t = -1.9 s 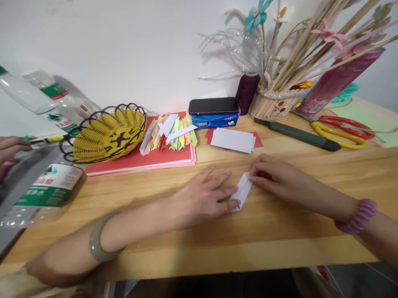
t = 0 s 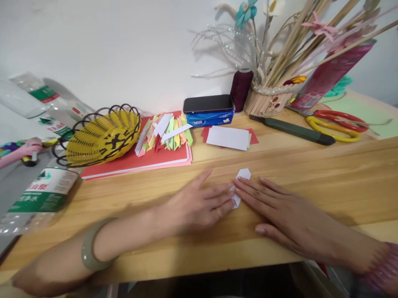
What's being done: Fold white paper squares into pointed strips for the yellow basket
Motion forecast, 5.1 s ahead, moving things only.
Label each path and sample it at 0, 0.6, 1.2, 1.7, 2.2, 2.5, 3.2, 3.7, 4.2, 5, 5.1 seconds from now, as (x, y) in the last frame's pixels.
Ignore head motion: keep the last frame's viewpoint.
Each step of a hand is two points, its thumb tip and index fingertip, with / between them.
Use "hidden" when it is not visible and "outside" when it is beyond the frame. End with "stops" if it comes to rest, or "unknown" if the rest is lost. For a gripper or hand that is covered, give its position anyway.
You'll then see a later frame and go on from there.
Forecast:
white folding paper: (240, 185) (239, 190) (239, 188) (237, 198) (233, 195) (232, 194) (241, 193) (229, 190) (233, 199) (251, 203) (247, 205)
left hand: (224, 207)/(235, 201) (229, 217)/(237, 201) (230, 219)/(237, 204) (231, 213)/(228, 206) (223, 192)/(219, 196) (221, 192)/(216, 192) (224, 195)/(238, 198) (226, 193)/(228, 190) (232, 196)/(232, 200) (251, 216)/(245, 194) (254, 220)/(247, 201)
right hand: (252, 227)/(236, 190) (257, 206)/(239, 180) (258, 208)/(245, 174) (256, 206)/(242, 199) (242, 190)/(244, 194) (243, 187)/(249, 190) (256, 182)/(256, 184) (249, 192)/(249, 195) (242, 200)/(234, 206) (280, 207)/(265, 208) (273, 210)/(258, 212)

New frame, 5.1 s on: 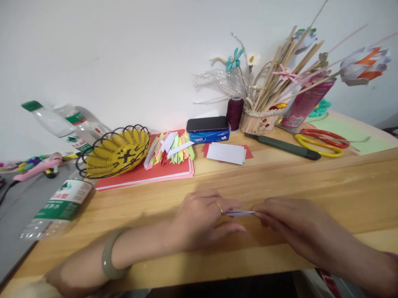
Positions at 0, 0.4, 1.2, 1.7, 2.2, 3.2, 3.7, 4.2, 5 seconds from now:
white folding paper: (241, 213) (242, 218) (187, 143) (179, 147) stops
white folding paper: (226, 153) (226, 153) (226, 153) (226, 151) (226, 151) (236, 207) (234, 207) stops
left hand: (244, 224)/(239, 208) (237, 221)/(230, 222) (180, 155)/(179, 158) (201, 174)/(200, 170) (211, 197)/(213, 195) (220, 213)/(223, 220) (213, 210)/(216, 207) (215, 210)/(218, 214) (213, 209)/(217, 207)
right hand: (262, 216)/(250, 219) (258, 220)/(249, 225) (275, 182)/(275, 188) (238, 167)/(233, 158) (235, 159)/(236, 160) (256, 208)/(258, 216) (253, 199)/(256, 202) (251, 199)/(256, 203) (250, 200)/(252, 201)

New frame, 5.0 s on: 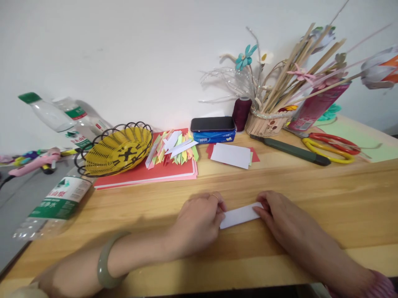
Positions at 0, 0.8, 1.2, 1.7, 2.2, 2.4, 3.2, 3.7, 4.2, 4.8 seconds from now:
white folding paper: (240, 215) (244, 214) (247, 206) (244, 205) (246, 206) (244, 207) (255, 207) (250, 209) (247, 210) (243, 212)
left hand: (218, 214)/(223, 212) (218, 209)/(225, 205) (250, 256)/(248, 220) (248, 255)/(247, 221) (246, 252)/(246, 221) (243, 251)/(244, 222) (248, 224)/(252, 211) (222, 221)/(231, 214) (224, 222)/(225, 220) (221, 222)/(218, 221)
right hand: (257, 206)/(259, 207) (260, 206)/(254, 205) (265, 201)/(257, 193) (262, 201)/(257, 193) (255, 245)/(244, 211) (263, 242)/(248, 212) (272, 239)/(259, 210) (279, 233)/(264, 210) (271, 236)/(259, 208) (283, 227)/(269, 206)

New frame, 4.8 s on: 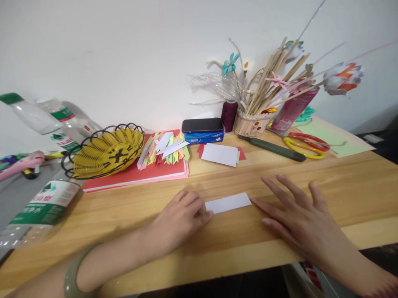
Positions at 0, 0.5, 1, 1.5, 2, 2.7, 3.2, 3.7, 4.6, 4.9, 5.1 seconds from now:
white folding paper: (228, 203) (227, 205) (213, 191) (208, 212) (227, 194) (224, 192) (222, 191) (223, 190) (223, 190) (227, 193) (232, 208)
left hand: (211, 215)/(208, 215) (208, 214)/(213, 216) (213, 209)/(213, 187) (214, 210)/(214, 188) (209, 211)/(220, 203) (210, 215)/(214, 210) (210, 212)/(212, 213) (216, 217)/(215, 215) (215, 216)/(218, 208) (215, 212)/(212, 206) (211, 209)/(212, 203)
right hand: (265, 216)/(254, 199) (240, 206)/(232, 194) (232, 214)/(216, 197) (225, 242)/(205, 228) (235, 210)/(219, 207) (227, 209)/(226, 213) (224, 202)/(229, 210) (225, 201)/(229, 209) (236, 210)/(220, 206) (252, 223)/(228, 212) (236, 248)/(218, 227)

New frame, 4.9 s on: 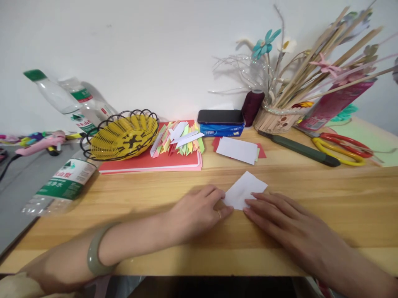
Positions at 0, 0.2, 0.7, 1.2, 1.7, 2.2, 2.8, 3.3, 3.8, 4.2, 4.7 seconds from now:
white folding paper: (244, 192) (249, 208) (245, 228) (243, 228) stops
left hand: (229, 210)/(226, 204) (225, 206)/(226, 200) (226, 200)/(220, 203) (224, 200)/(224, 200) (226, 200)/(226, 198) (224, 203)/(227, 201) (223, 203)/(228, 200) (222, 202)/(226, 200) (223, 203)/(226, 201) (222, 202)/(227, 200) (219, 202)/(227, 200)
right hand: (271, 228)/(244, 212) (252, 251)/(232, 226) (246, 216)/(238, 213) (242, 201)/(237, 204) (248, 208)/(232, 202) (250, 207)/(234, 201) (250, 208)/(234, 202) (251, 209)/(236, 203) (250, 210)/(234, 203) (252, 211)/(237, 205) (265, 234)/(249, 230)

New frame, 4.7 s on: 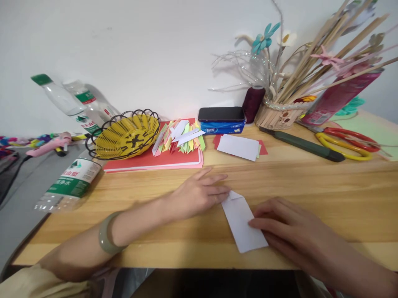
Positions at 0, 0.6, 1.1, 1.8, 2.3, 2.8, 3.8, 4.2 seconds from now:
white folding paper: (244, 222) (237, 196) (234, 195) (233, 194) (234, 194) (237, 194) (250, 209) (231, 226)
left hand: (221, 199)/(228, 196) (228, 215)/(227, 214) (224, 222)/(221, 220) (228, 219)/(227, 217) (229, 218)/(225, 219) (231, 215)/(225, 217) (230, 207)/(225, 205) (226, 200)/(222, 203)
right hand: (265, 229)/(250, 226) (249, 215)/(240, 214) (241, 204)/(241, 215) (239, 203)/(238, 208) (242, 203)/(243, 209) (262, 226)/(239, 212) (256, 198)/(245, 192) (239, 203)/(246, 213)

